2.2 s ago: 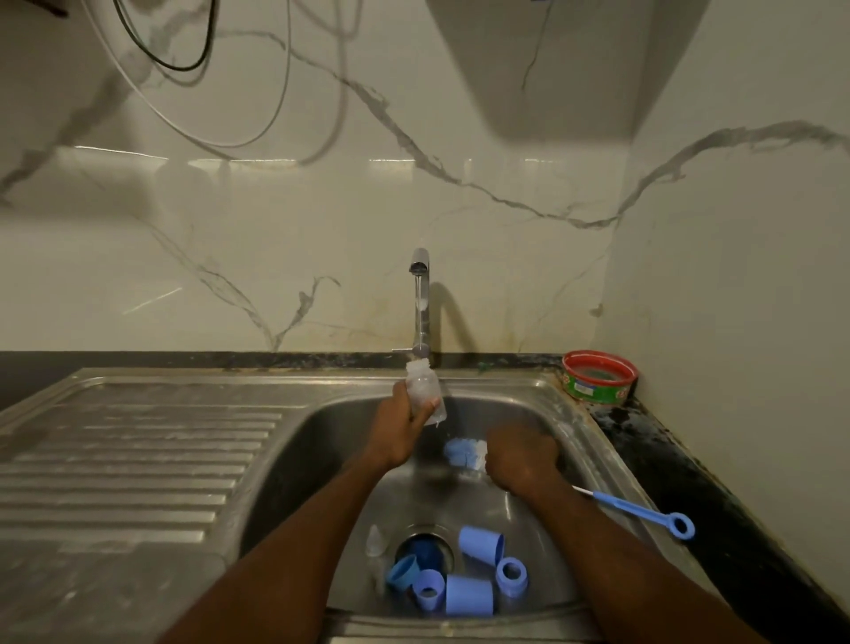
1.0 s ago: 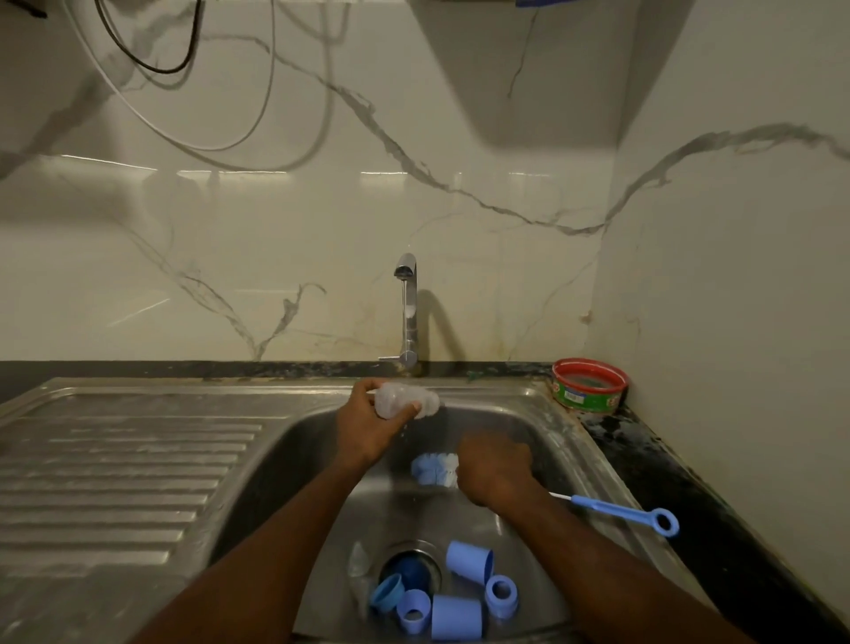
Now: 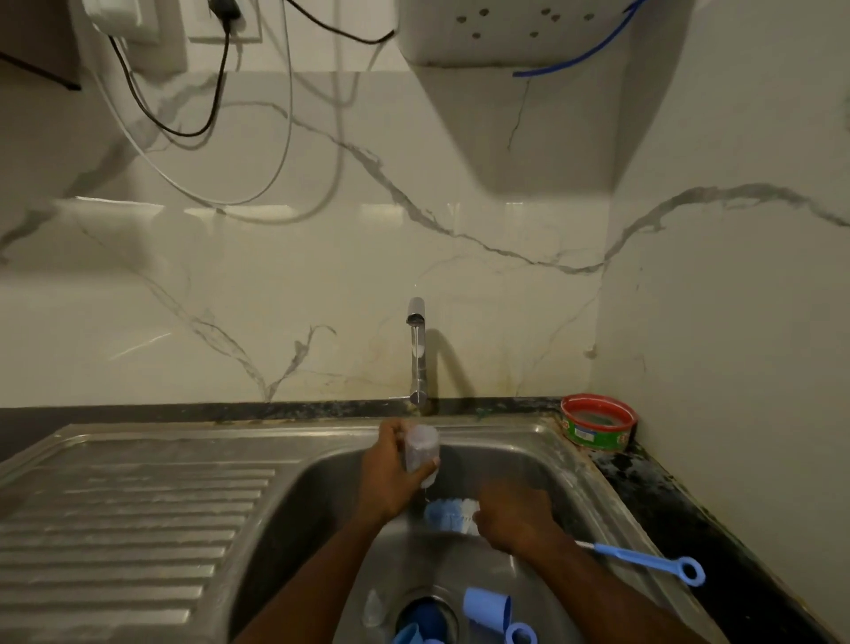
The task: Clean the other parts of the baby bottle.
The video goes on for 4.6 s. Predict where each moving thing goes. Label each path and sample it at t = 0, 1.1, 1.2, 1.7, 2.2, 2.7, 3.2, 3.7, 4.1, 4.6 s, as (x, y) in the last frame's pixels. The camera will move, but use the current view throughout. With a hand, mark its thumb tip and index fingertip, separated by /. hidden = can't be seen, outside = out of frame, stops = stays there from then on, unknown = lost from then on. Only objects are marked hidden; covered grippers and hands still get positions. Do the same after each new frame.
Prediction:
blue and white bottle brush: (563, 540) (553, 539) (554, 537) (556, 535) (571, 498) (588, 482) (541, 488) (539, 493) (533, 494) (522, 485)
left hand: (438, 462)/(415, 428) (433, 456)/(415, 431) (432, 463)/(412, 432) (433, 455)/(412, 433) (437, 488)/(418, 437) (437, 478)/(420, 442) (441, 462)/(426, 438) (444, 460)/(430, 442) (445, 464)/(430, 438) (438, 456)/(420, 434)
right hand: (477, 510)/(480, 493) (474, 517)/(476, 500) (472, 516)/(474, 496) (474, 521)/(479, 508) (492, 493)/(493, 476) (500, 434)/(495, 430) (459, 448)/(466, 420) (461, 446)/(470, 421) (452, 447)/(462, 422) (457, 443)/(470, 420)

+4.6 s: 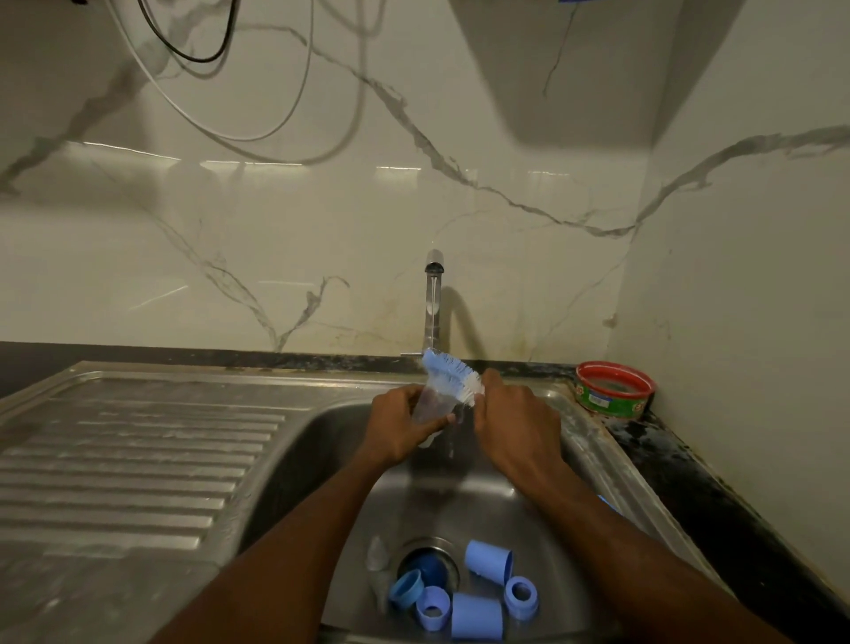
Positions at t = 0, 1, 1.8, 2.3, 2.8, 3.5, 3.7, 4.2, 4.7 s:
small clear baby bottle: (434, 406) (426, 405) (449, 414) (424, 397) (435, 397) (437, 388) (447, 393) stops
blue and white bottle brush: (534, 444) (525, 447) (552, 450) (553, 447) (551, 443) (542, 449) (564, 436) (571, 440) (551, 446)
left hand: (449, 412)/(432, 391) (444, 407)/(431, 393) (472, 414)/(465, 399) (407, 388)/(429, 395) (427, 381)/(446, 388) (411, 388)/(432, 384) (426, 393)/(447, 390) (450, 395)/(458, 380) (448, 411)/(443, 384)
right hand: (470, 399)/(485, 378) (469, 399)/(476, 383) (469, 390)/(480, 364) (473, 386)/(485, 368) (474, 391)/(479, 375) (456, 407)/(458, 389) (485, 377)/(494, 364) (492, 379)/(500, 364) (469, 401)/(474, 380)

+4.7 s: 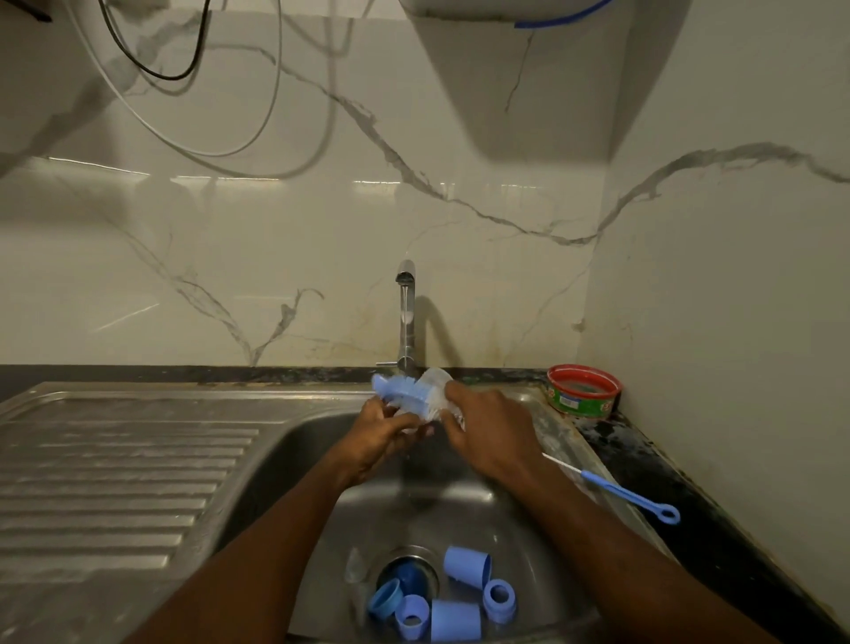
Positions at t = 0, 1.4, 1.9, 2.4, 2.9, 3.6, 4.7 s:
small clear baby bottle: (425, 396) (401, 399) (407, 392) (409, 385) (402, 403) stops
left hand: (422, 417)/(418, 391) (420, 421)/(406, 387) (430, 420)/(414, 386) (420, 404)/(401, 386) (420, 425)/(415, 396) (415, 399)/(407, 383) (411, 406)/(409, 402)
right hand: (442, 406)/(446, 386) (442, 405)/(444, 388) (456, 385)/(464, 369) (440, 396)/(442, 388) (438, 402)/(441, 384) (452, 391)/(459, 383) (454, 391)/(462, 383)

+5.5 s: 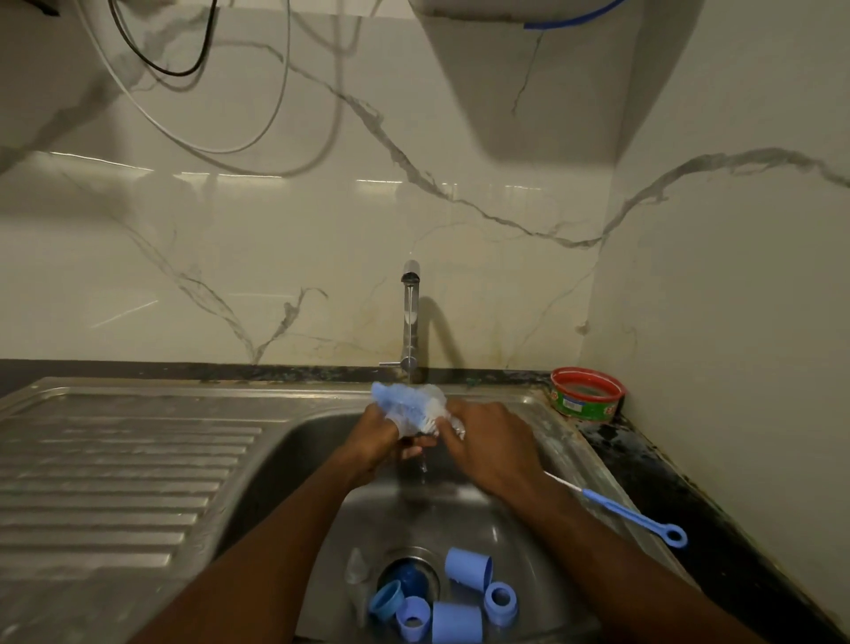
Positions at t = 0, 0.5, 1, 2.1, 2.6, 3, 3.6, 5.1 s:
small clear baby bottle: (416, 413) (416, 408) (436, 397) (418, 421) (410, 417) (401, 416) (407, 408) (404, 423)
blue and white bottle brush: (523, 461) (526, 460) (559, 467) (534, 440) (549, 448) (528, 454) (531, 453) (511, 463)
left hand: (407, 421)/(408, 405) (405, 403)/(403, 405) (422, 405)/(430, 390) (438, 425)/(421, 401) (430, 420)/(404, 413) (422, 418)/(394, 415) (424, 413)/(401, 393) (413, 441)/(389, 408)
right hand: (440, 413)/(445, 401) (444, 411)/(448, 400) (483, 405)/(493, 393) (466, 411)/(462, 393) (475, 418)/(473, 399) (457, 416)/(452, 399) (460, 407)/(457, 398) (456, 435)/(457, 412)

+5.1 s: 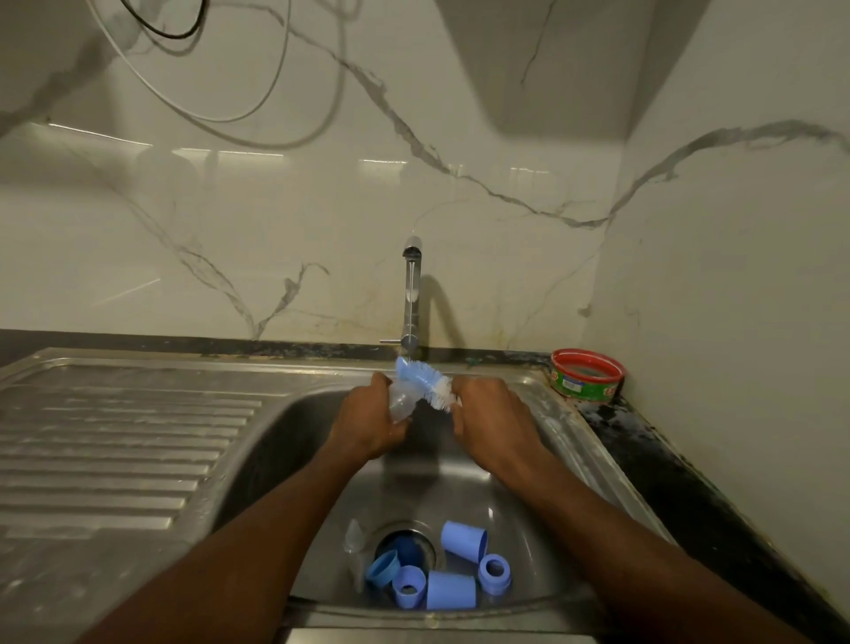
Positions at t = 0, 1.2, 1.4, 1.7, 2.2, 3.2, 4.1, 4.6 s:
small clear baby bottle: (404, 400) (421, 414) (436, 406) (416, 414) (413, 424) (410, 399) (417, 387) (420, 394)
blue and white bottle brush: (509, 440) (535, 454) (535, 439) (505, 448) (537, 451) (546, 437) (537, 439) (514, 437)
left hand: (412, 418)/(389, 385) (430, 430)/(424, 402) (449, 436)/(427, 393) (433, 429)/(421, 400) (433, 420)/(420, 397) (431, 413)/(410, 375) (435, 399)/(422, 372) (436, 407)/(426, 377)
right hand: (455, 411)/(456, 389) (463, 412)/(466, 401) (468, 400)/(474, 392) (456, 420)/(462, 401) (445, 412)/(452, 385) (464, 391)/(465, 377) (462, 383)/(466, 375) (457, 390)/(463, 377)

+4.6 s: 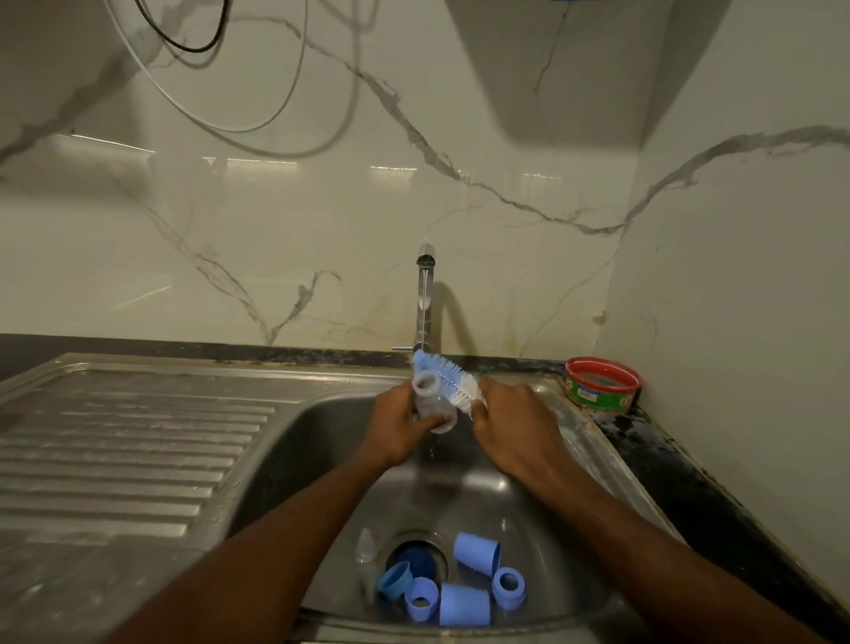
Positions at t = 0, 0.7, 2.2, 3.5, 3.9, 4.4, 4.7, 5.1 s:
small clear baby bottle: (433, 402) (421, 403) (446, 405) (401, 394) (447, 405) (419, 395) (436, 397) (430, 392)
blue and white bottle brush: (529, 447) (561, 426) (559, 429) (549, 440) (552, 424) (526, 432) stops
left hand: (449, 415)/(438, 386) (441, 398)/(424, 371) (460, 427)/(445, 388) (415, 393)/(403, 400) (462, 420)/(449, 393) (438, 403)/(421, 386) (455, 408)/(441, 385) (448, 399)/(431, 385)
right hand: (470, 399)/(477, 386) (475, 381)/(481, 363) (480, 394)/(484, 377) (468, 394)/(470, 384) (463, 392)/(472, 371) (477, 393)/(481, 383) stops

